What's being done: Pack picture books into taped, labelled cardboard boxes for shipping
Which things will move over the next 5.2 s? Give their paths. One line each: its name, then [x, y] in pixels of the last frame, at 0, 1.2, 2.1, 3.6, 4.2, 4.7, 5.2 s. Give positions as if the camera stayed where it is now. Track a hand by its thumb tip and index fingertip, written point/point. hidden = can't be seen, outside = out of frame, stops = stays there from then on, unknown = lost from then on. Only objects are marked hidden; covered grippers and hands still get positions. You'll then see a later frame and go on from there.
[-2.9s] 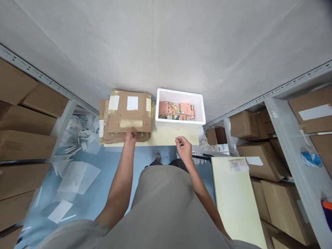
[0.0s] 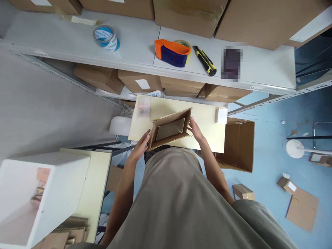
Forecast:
small cardboard box: [170, 129] [179, 126] [178, 127] [184, 124] stops
orange and blue tape dispenser: [173, 53] [173, 53] [173, 53] [178, 111] [176, 128] [180, 133] [194, 127]
left hand: [148, 136]/[151, 130] [162, 129]/[155, 114] [163, 124]/[164, 123] [170, 127]/[167, 124] [165, 120]/[167, 119] [168, 123]/[169, 124] [149, 120]/[149, 122]
right hand: [193, 117]/[186, 116] [202, 128]/[202, 119] [196, 126]/[194, 126] [174, 125]/[176, 117] [177, 140]/[179, 132] [182, 141]/[185, 137] [191, 130]/[201, 132]

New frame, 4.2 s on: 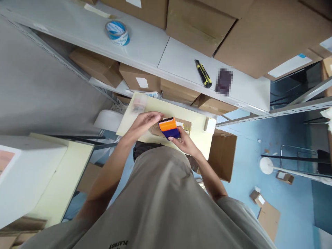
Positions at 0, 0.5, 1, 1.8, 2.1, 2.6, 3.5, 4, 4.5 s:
small cardboard box: [182, 127] [182, 127] [182, 127] [182, 127] [170, 128] [173, 129] [175, 130] [179, 130] [176, 132]
orange and blue tape dispenser: [170, 128] [172, 133] [185, 128] [179, 127] [182, 128] [195, 129] [198, 137] [206, 121] [182, 56]
left hand: [162, 117]/[163, 117] [164, 121]/[163, 123] [144, 117]/[143, 119] [154, 120]/[155, 123] [164, 132]/[158, 109] [166, 139]/[170, 117] [165, 140]/[171, 118] [178, 140]/[181, 112] [189, 98]/[187, 65]
right hand: [169, 138]/[171, 132] [174, 140]/[176, 138] [184, 130]/[192, 134] [177, 128]/[187, 132] [178, 131]/[187, 134] [194, 133]/[200, 136] [194, 139]/[198, 138] [205, 125]/[210, 124] [186, 69]/[186, 66]

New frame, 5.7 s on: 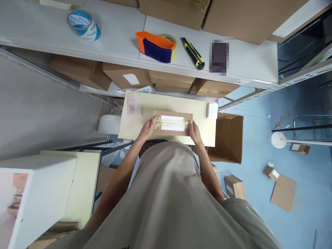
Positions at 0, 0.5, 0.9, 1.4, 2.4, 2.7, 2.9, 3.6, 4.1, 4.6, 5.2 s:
small cardboard box: [173, 123] [180, 112] [169, 119] [172, 118] [169, 116] [168, 117] [168, 117] [167, 114] [168, 114] [170, 114] [174, 118]
pink picture book in translucent wrap: [134, 104] [134, 104] [134, 104] [134, 104] [134, 104] [134, 104] [134, 104] [134, 103] [131, 101] [139, 105] [173, 112]
left hand: [155, 118]/[158, 121] [157, 120]/[158, 115] [154, 129]/[154, 126] [148, 114]/[153, 114] [146, 114]/[146, 115] [142, 117]/[143, 117] [143, 117]/[143, 116] [141, 109]/[132, 104] [134, 106]/[133, 106] [131, 108]/[132, 108] [163, 113]/[168, 113]
right hand: [193, 121]/[187, 120] [202, 123]/[200, 116] [186, 129]/[184, 126] [197, 119]/[191, 117] [192, 114]/[191, 118] [193, 115]/[192, 120] [191, 114]/[194, 112] [172, 123]/[171, 108] [171, 121]/[172, 108] [171, 115]/[173, 106] [186, 110]/[187, 103]

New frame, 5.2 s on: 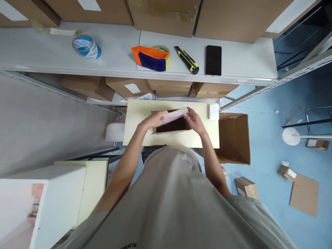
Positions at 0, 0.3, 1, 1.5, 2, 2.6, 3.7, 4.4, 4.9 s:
pink picture book in translucent wrap: [173, 116] [178, 123] [176, 125] [172, 124] [172, 124] [172, 124] hidden hidden hidden
left hand: [163, 119]/[168, 118] [170, 125]/[173, 124] [171, 127]/[175, 121] [207, 76]/[211, 66] [194, 83]/[198, 71] [155, 129]/[152, 121] [158, 124]/[154, 114] [153, 123]/[157, 122] [145, 79]/[149, 73]
right hand: [184, 114]/[186, 107] [185, 121]/[183, 116] [186, 119]/[184, 118] [217, 60]/[215, 55] [214, 64]/[215, 49] [186, 121]/[187, 115] [186, 122]/[186, 111] unknown

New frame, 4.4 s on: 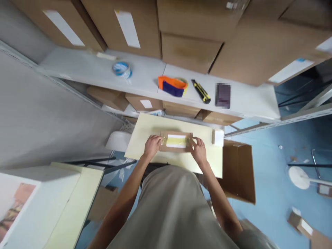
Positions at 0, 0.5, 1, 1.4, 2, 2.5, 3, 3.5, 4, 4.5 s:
orange and blue tape dispenser: [172, 86] [170, 84] [171, 126] [174, 144] [173, 155] [172, 156] [171, 158] [185, 143] [179, 139] [181, 141]
left hand: [161, 139]/[165, 139] [166, 103]/[170, 98] [164, 139]/[163, 135] [169, 153]/[169, 150] [167, 151]/[168, 149] [164, 153]/[166, 152] [163, 149]/[164, 152] [151, 138]/[152, 141] [157, 136]/[156, 140] [159, 139]/[158, 138]

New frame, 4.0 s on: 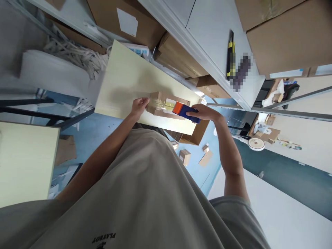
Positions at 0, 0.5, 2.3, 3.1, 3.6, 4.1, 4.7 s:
small cardboard box: [167, 107] [169, 106] [170, 106] [179, 111] [179, 111] [176, 108] [184, 103]
orange and blue tape dispenser: [187, 112] [186, 113] [191, 116] [225, 24] [216, 29] stops
left hand: [152, 98]/[149, 102] [153, 100]/[149, 99] [159, 103]/[155, 98] [221, 78]/[246, 55] [164, 101]/[161, 93] [163, 104]/[158, 108] [165, 110]/[164, 106]
right hand: [185, 115]/[191, 116] [185, 115]/[190, 117] [193, 120]/[194, 121] [229, 56]/[231, 39] [204, 95]/[209, 86] [188, 110]/[185, 107] [191, 120]/[189, 113]

